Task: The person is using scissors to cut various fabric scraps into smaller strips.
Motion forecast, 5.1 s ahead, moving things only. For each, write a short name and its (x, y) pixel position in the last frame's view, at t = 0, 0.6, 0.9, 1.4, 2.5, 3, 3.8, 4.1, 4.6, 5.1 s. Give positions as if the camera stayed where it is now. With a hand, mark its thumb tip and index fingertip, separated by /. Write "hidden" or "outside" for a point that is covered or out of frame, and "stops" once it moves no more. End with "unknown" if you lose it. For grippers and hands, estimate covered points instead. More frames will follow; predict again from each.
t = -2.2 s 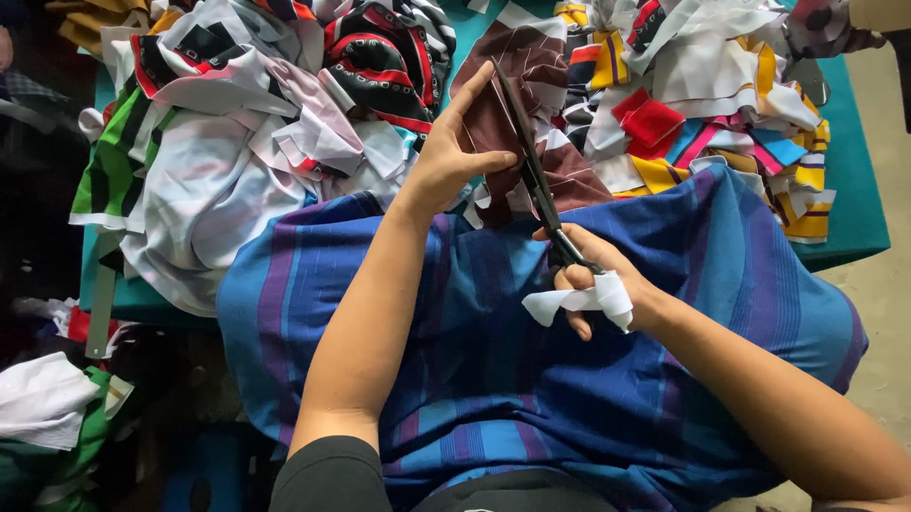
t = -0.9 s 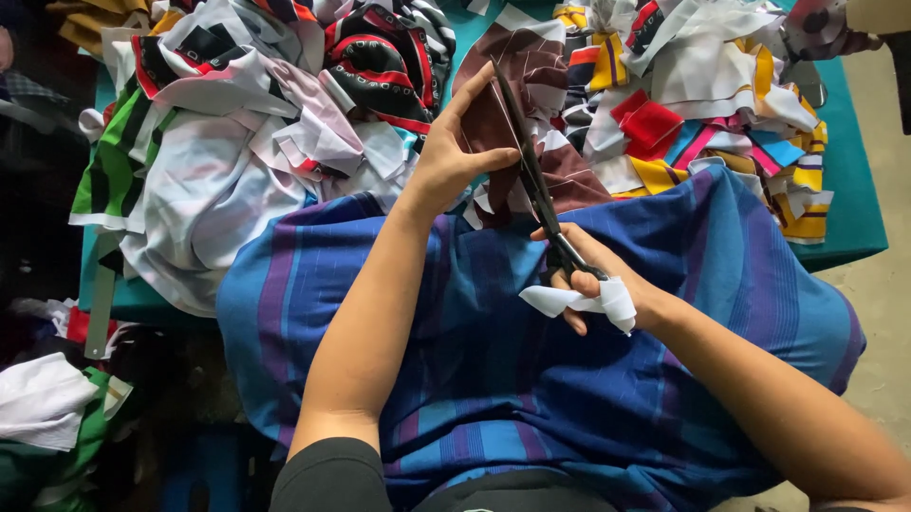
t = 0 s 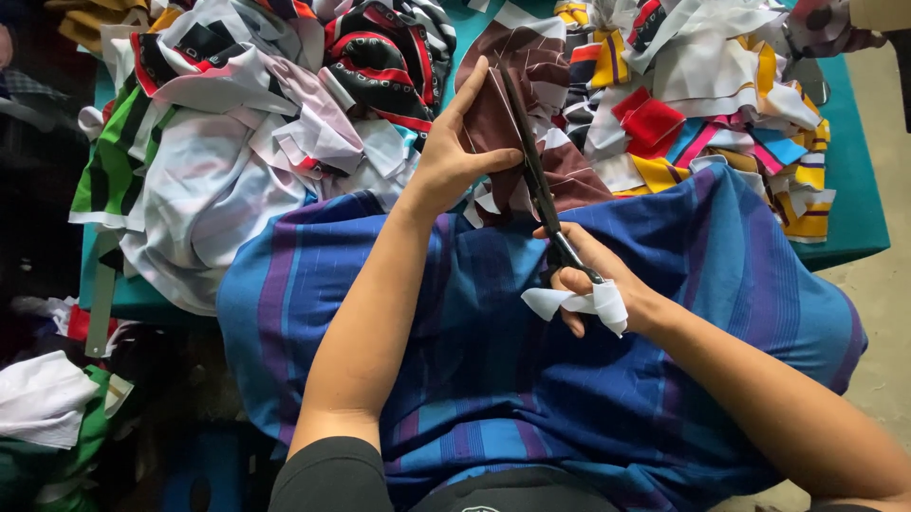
left hand: (522, 157)/(487, 63) (515, 145)/(485, 62) (503, 130)/(484, 66) (519, 149)/(490, 64) (529, 157)/(495, 66) (531, 161)/(496, 69) (516, 134)/(495, 71) (505, 129)/(488, 72) (521, 146)/(491, 66) (528, 153)/(500, 74)

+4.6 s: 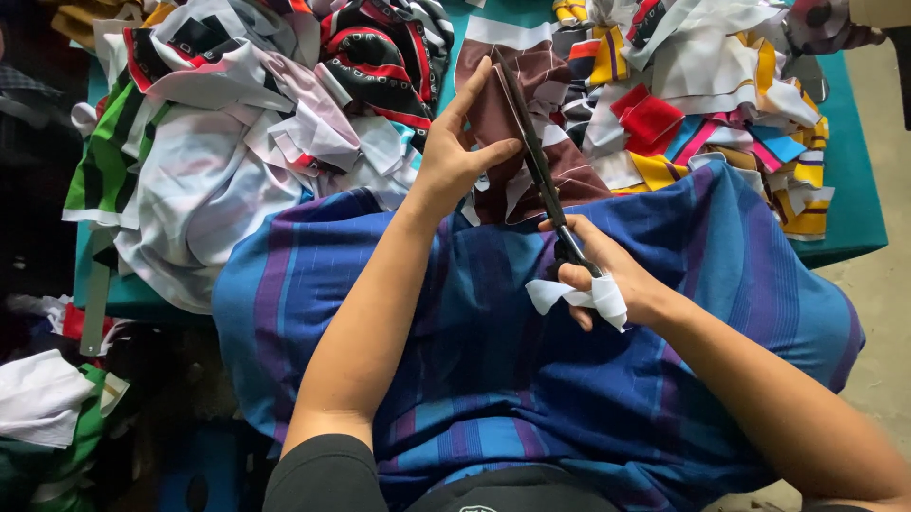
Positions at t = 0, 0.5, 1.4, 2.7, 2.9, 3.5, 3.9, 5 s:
left hand: (520, 143)/(490, 63) (527, 150)/(499, 71) (534, 159)/(502, 72) (499, 114)/(493, 75) (495, 121)/(485, 79) (522, 140)/(488, 67) (526, 144)/(490, 68) (533, 155)/(494, 72)

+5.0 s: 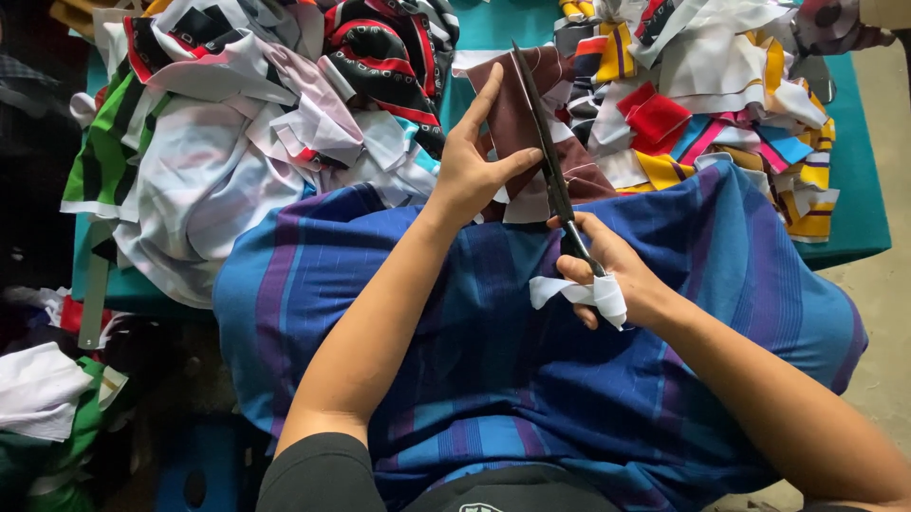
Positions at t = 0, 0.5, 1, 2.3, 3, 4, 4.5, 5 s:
large black scissors with white-wrapped handle: (555, 179) (558, 179) (564, 177) (565, 179) (650, 215) (688, 130) (685, 123) (690, 122)
maroon fabric piece with white edges: (524, 128) (526, 128) (532, 132) (532, 132) (535, 144) (551, 137) stops
left hand: (540, 153)/(501, 68) (545, 161)/(507, 71) (554, 172)/(518, 81) (547, 157)/(522, 83) (517, 136)/(499, 111) (522, 132)/(536, 139) (548, 162)/(549, 153) (495, 159)/(513, 137)
right hand: (555, 262)/(548, 229) (558, 272)/(548, 224) (562, 264)/(550, 220) (561, 254)/(554, 224) (654, 282)/(661, 228) (652, 189)/(684, 146) (649, 181)/(682, 141) (652, 178)/(691, 139)

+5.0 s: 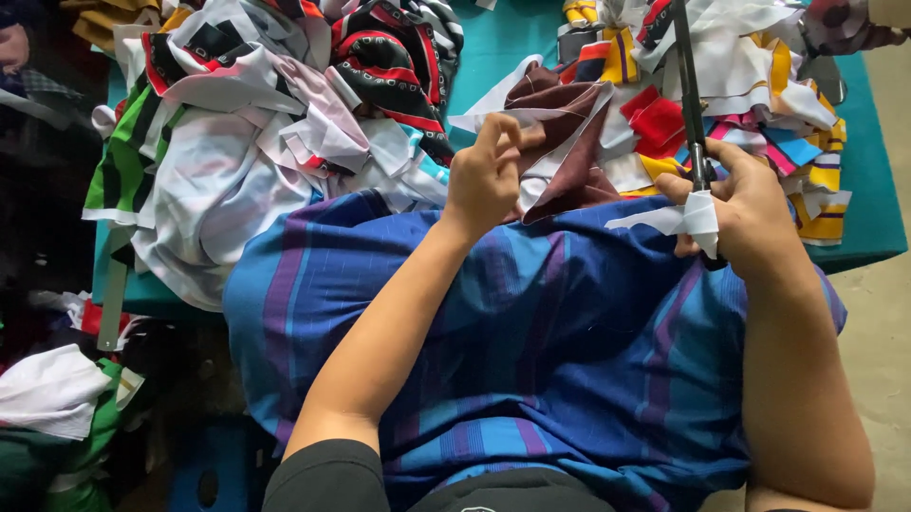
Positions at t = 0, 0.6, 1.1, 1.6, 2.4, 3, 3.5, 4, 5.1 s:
large black scissors with white-wrapped handle: (693, 124) (712, 97) (713, 92) (634, 108) (598, 115) (597, 119) (613, 115) (595, 174) (553, 237)
maroon fabric piece with white edges: (557, 137) (557, 143) (555, 142) (521, 144) (521, 151) (517, 150) (517, 151) (511, 157) (512, 160)
left hand: (499, 163)/(516, 141) (552, 103)/(538, 89) (550, 74)/(554, 62) (432, 110)/(455, 92) (499, 175)/(507, 162) (463, 130)/(488, 102) (493, 206)/(532, 208) (467, 124)/(478, 101) (478, 135)/(483, 94)
right hand: (655, 180)/(695, 141) (663, 161)/(702, 127) (664, 151)/(704, 113) (599, 187)/(642, 121) (607, 183)/(627, 130) (583, 178)/(627, 127) (615, 148)/(611, 163) (621, 239)/(598, 205) (593, 307)/(565, 280)

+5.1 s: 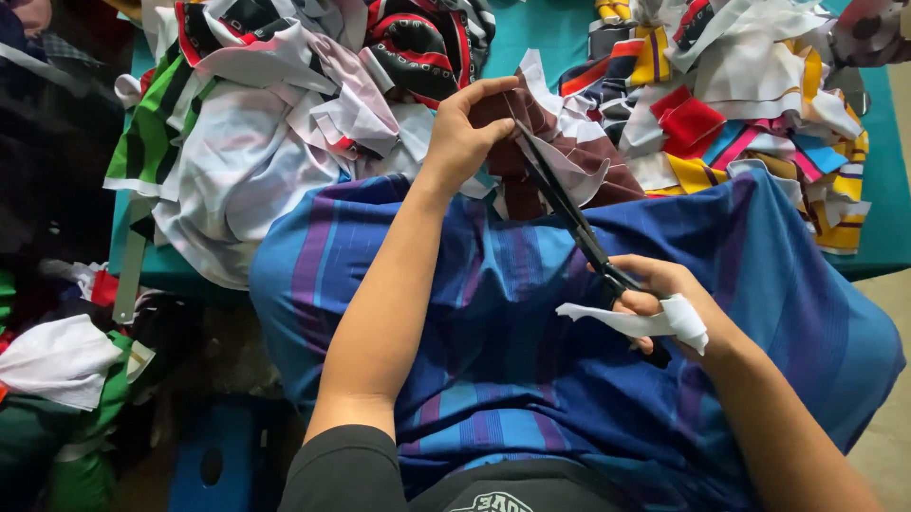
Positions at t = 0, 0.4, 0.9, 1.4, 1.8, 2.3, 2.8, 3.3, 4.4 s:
large black scissors with white-wrapped handle: (578, 230) (576, 221) (572, 212) (567, 205) (568, 206) (570, 203) (570, 198) stops
left hand: (510, 124)/(519, 83) (523, 131)/(518, 77) (528, 131)/(526, 73) (533, 140)/(521, 64) (518, 116)/(522, 67) (528, 118)/(526, 72) (542, 141)/(521, 57) (547, 150)/(522, 56) (537, 124)/(519, 53)
right hand: (615, 301)/(587, 273) (605, 285)/(586, 257) (600, 274)/(576, 251) (595, 269)/(565, 224) (617, 265)/(569, 247) (591, 268)/(568, 241) (595, 273)/(570, 241) (589, 276)/(564, 236) (579, 276)/(568, 235)

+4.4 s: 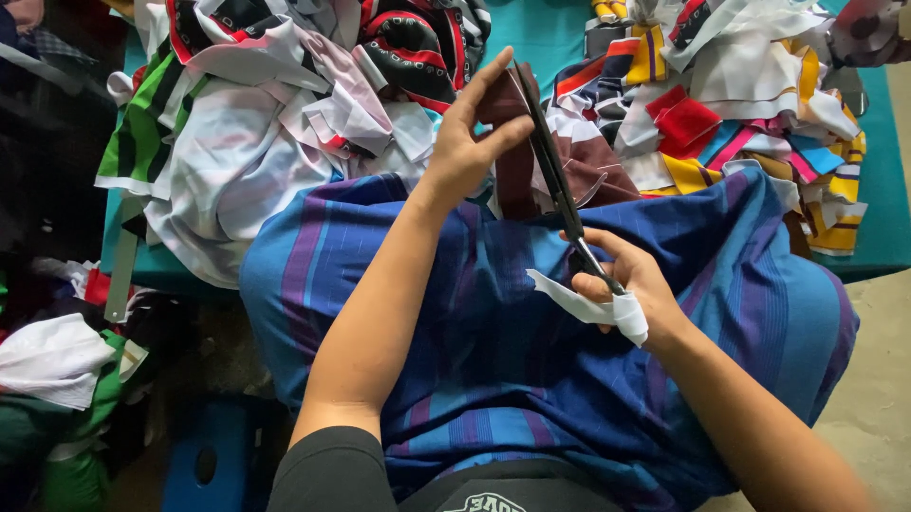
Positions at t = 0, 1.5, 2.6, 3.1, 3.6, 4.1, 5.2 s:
left hand: (527, 125)/(510, 53) (547, 151)/(511, 65) (539, 153)/(511, 62) (542, 155)/(512, 61) (522, 133)/(505, 66) (539, 154)/(512, 64) (531, 142)/(509, 62)

